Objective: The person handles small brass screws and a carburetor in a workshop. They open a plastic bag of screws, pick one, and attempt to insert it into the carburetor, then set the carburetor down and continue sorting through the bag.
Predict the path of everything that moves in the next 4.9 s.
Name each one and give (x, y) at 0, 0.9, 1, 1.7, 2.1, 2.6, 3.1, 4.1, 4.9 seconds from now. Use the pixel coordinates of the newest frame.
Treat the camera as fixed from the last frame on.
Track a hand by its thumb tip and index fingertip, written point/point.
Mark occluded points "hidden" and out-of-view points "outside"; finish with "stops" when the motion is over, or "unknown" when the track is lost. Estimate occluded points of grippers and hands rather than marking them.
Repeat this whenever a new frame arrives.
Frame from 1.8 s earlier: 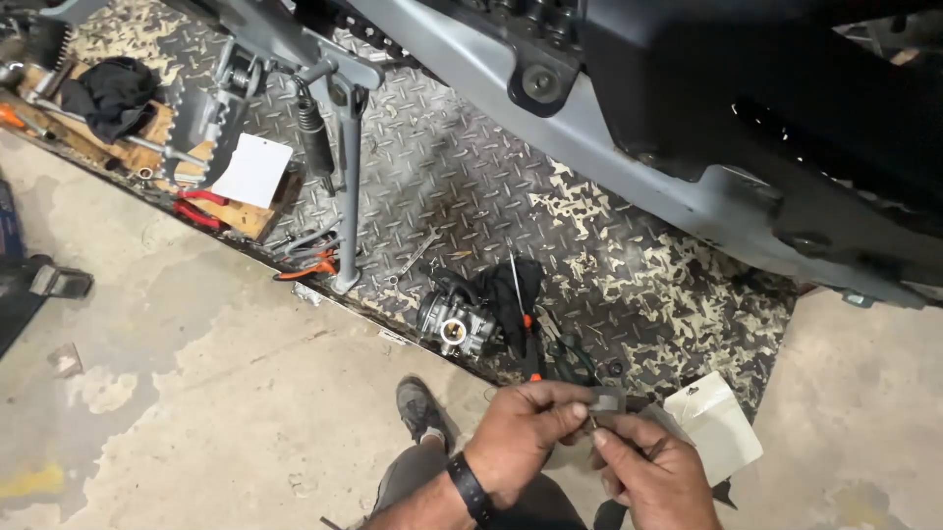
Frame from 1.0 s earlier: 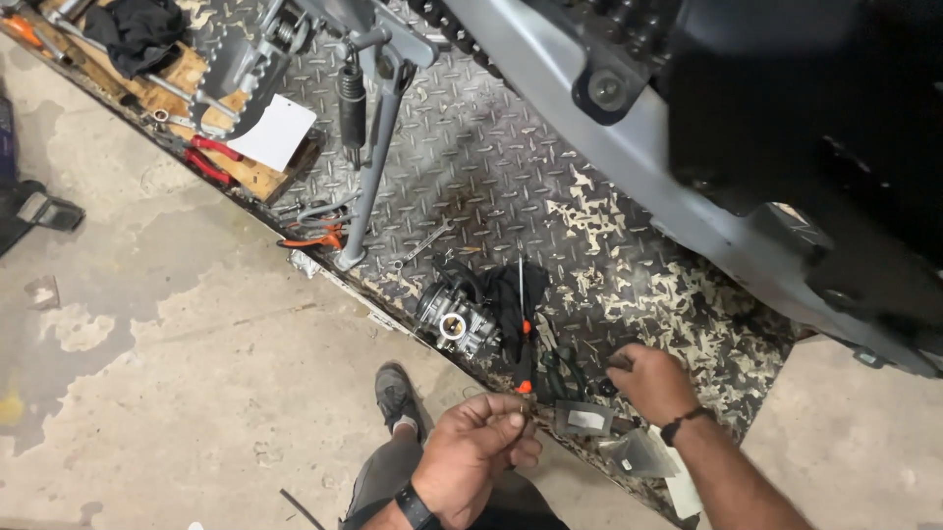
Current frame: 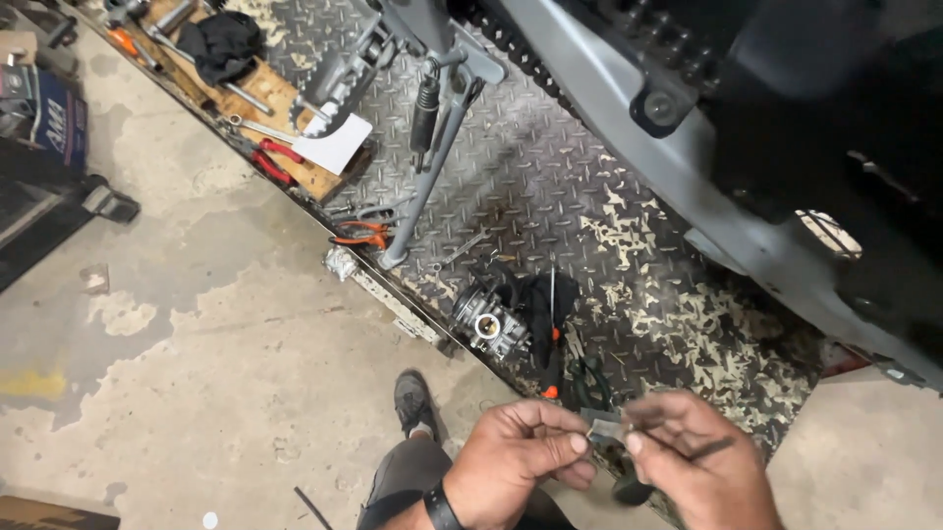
small brass carburetor jet: (589, 436) (609, 479) (612, 481) (528, 457) (520, 450) (528, 449) (638, 497) (667, 520) (665, 497)
thin metal reamer tool: (704, 449) (685, 452) (681, 456) (650, 379) (627, 369) (625, 371) (747, 514) (755, 503) (756, 525)
left hand: (585, 445)/(584, 432) (608, 484)/(580, 423) (606, 486)/(579, 422) (527, 467)/(533, 453) (516, 459)/(521, 444) (524, 455)/(526, 447) (630, 497)/(638, 484) (661, 519)/(667, 504) (661, 501)/(664, 481)
right hand: (630, 449)/(623, 415) (627, 472)/(616, 447) (625, 477)/(614, 453) (651, 388)/(642, 382) (628, 381)/(632, 378) (623, 384)/(629, 390) (672, 505)/(677, 509) (679, 489)/(671, 475) (670, 498)/(668, 476)

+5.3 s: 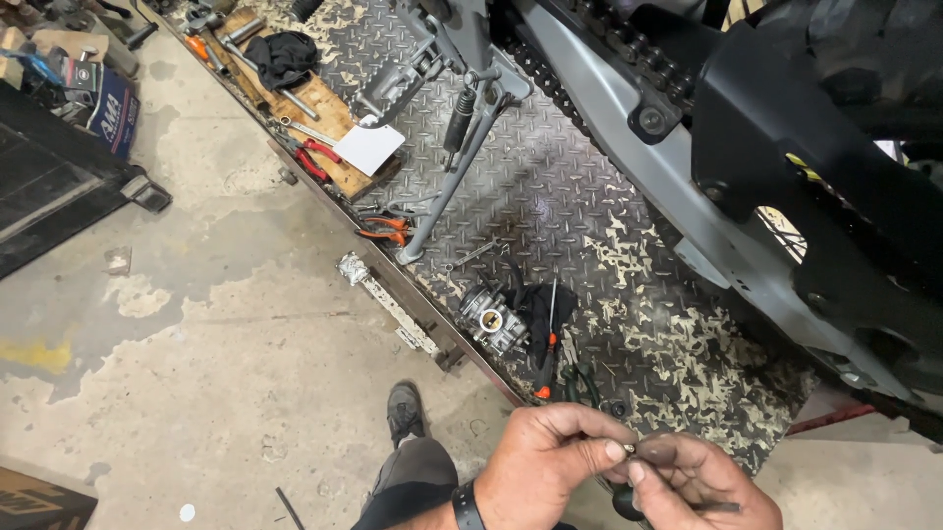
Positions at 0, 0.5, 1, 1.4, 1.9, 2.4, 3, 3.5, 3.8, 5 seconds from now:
small brass carburetor jet: (629, 448) (625, 451) (627, 456) (635, 457) (592, 433) (563, 416) (497, 436) (542, 436) (561, 443) (613, 448)
clear plastic bag of brass screws: (640, 477) (640, 477) (640, 477) (640, 477) (640, 477) (640, 477) (640, 477) (664, 481) (658, 499) (655, 460)
left hand: (623, 452)/(629, 440) (619, 452)/(626, 441) (622, 453)/(625, 442) (626, 458)/(634, 429) (624, 450)/(636, 439) (550, 426)/(565, 415) (494, 438)/(504, 441) (540, 436)/(545, 441) (560, 446)/(563, 441) (611, 455)/(614, 444)
right hand: (637, 470)/(641, 452) (624, 468)/(634, 442) (636, 476)/(638, 457) (643, 470)/(638, 451) (642, 466)/(635, 454) (727, 398)/(721, 391) (657, 408)/(654, 399) (681, 493)/(678, 494) (681, 505)/(680, 512) unknown

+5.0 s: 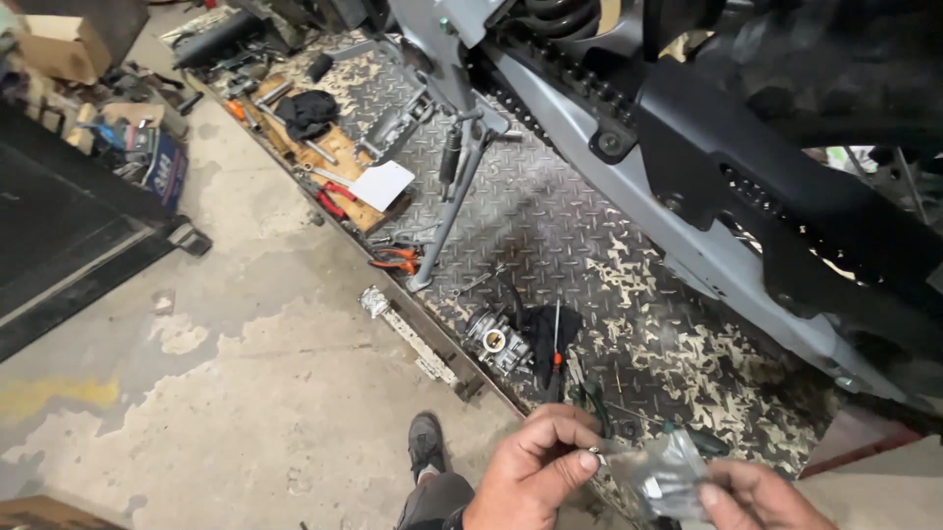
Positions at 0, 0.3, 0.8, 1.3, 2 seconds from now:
small brass carburetor jet: (594, 452) (584, 460) (493, 474) (416, 458) (423, 495)
clear plastic bag of brass screws: (649, 477) (643, 463) (549, 464) (473, 449) (496, 492)
left hand: (591, 458)/(595, 448) (586, 472)/(588, 462) (493, 485)/(499, 476) (409, 474)/(430, 459) (413, 501)/(435, 490)

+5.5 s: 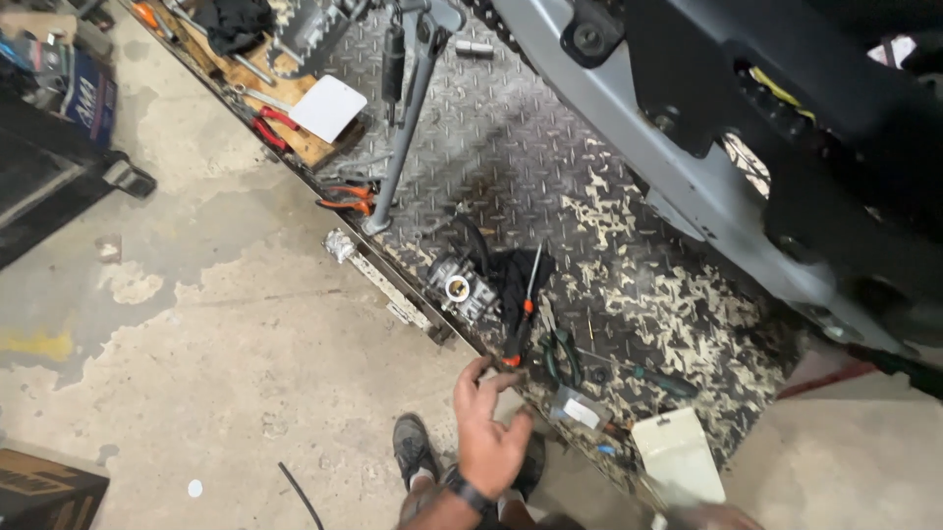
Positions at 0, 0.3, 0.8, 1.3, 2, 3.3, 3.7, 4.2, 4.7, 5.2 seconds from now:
clear plastic bag of brass screws: (675, 518) (602, 488) (496, 400) (456, 434) outside outside outside outside outside outside
left hand: (523, 414)/(522, 377) (532, 456)/(579, 430) (396, 404)/(413, 383) (314, 398)/(401, 381) (382, 493)/(457, 517) outside/(246, 497) outside unknown
right hand: outside/(656, 505) (624, 509)/(608, 476) (552, 352)/(530, 351) (447, 468)/(454, 401) (550, 439)/(547, 430) outside outside outside unknown

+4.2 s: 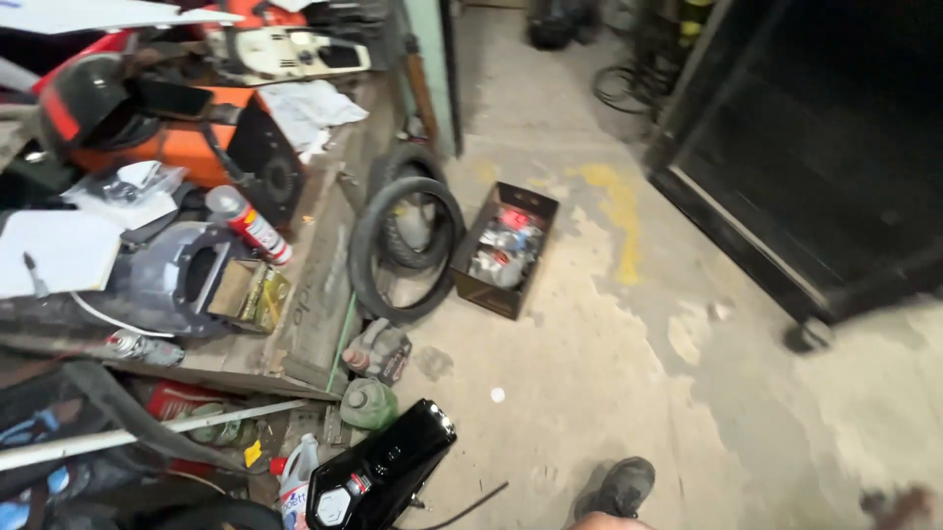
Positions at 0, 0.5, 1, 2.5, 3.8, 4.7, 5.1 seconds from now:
clear plastic bag of brass screws: outside (660, 298) (549, 170) (521, 57) (523, 57) (530, 41) (516, 42)
bunch of black rubber gaskets: hidden hidden (573, 145) (515, 41) (524, 36) (522, 127) hidden

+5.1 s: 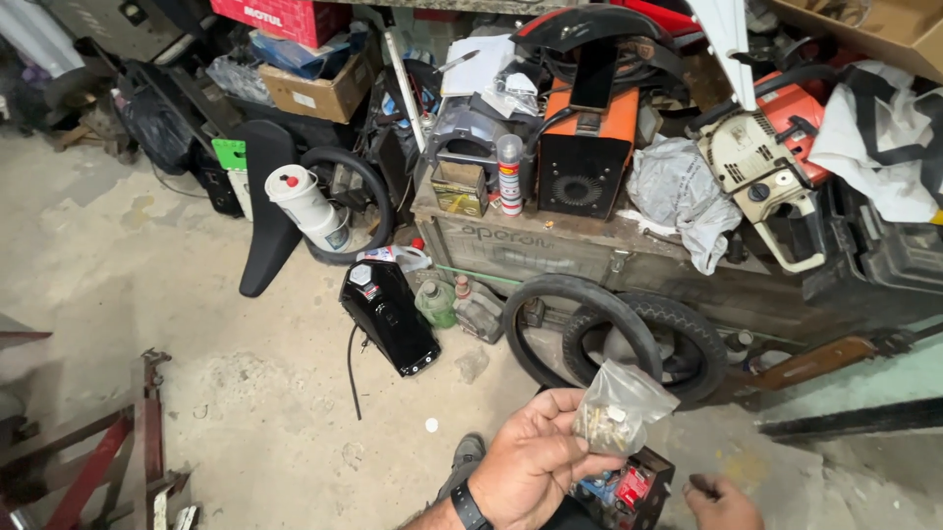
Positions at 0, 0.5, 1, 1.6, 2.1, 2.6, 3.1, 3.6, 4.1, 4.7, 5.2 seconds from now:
clear plastic bag of brass screws: (619, 411) (618, 477) (486, 475) (334, 466) (343, 475) (348, 476) (289, 481) outside outside (33, 508) (21, 407)
left hand: (587, 445)/(595, 406) (602, 508)/(601, 439) (457, 501)/(458, 447) (267, 482)/(283, 439) (257, 485)/(279, 465) (307, 524)/(283, 482) outside/(214, 494) outside outside outside outside
right hand: (686, 485)/(697, 481) (643, 471)/(620, 440) (519, 450)/(523, 439) (379, 435)/(368, 442) (381, 436)/(372, 440) (378, 465)/(366, 440) (331, 494)/(316, 438) (188, 510)/(198, 474) (128, 520)/(134, 516) (77, 461)/(83, 440) (61, 367)/(70, 363)

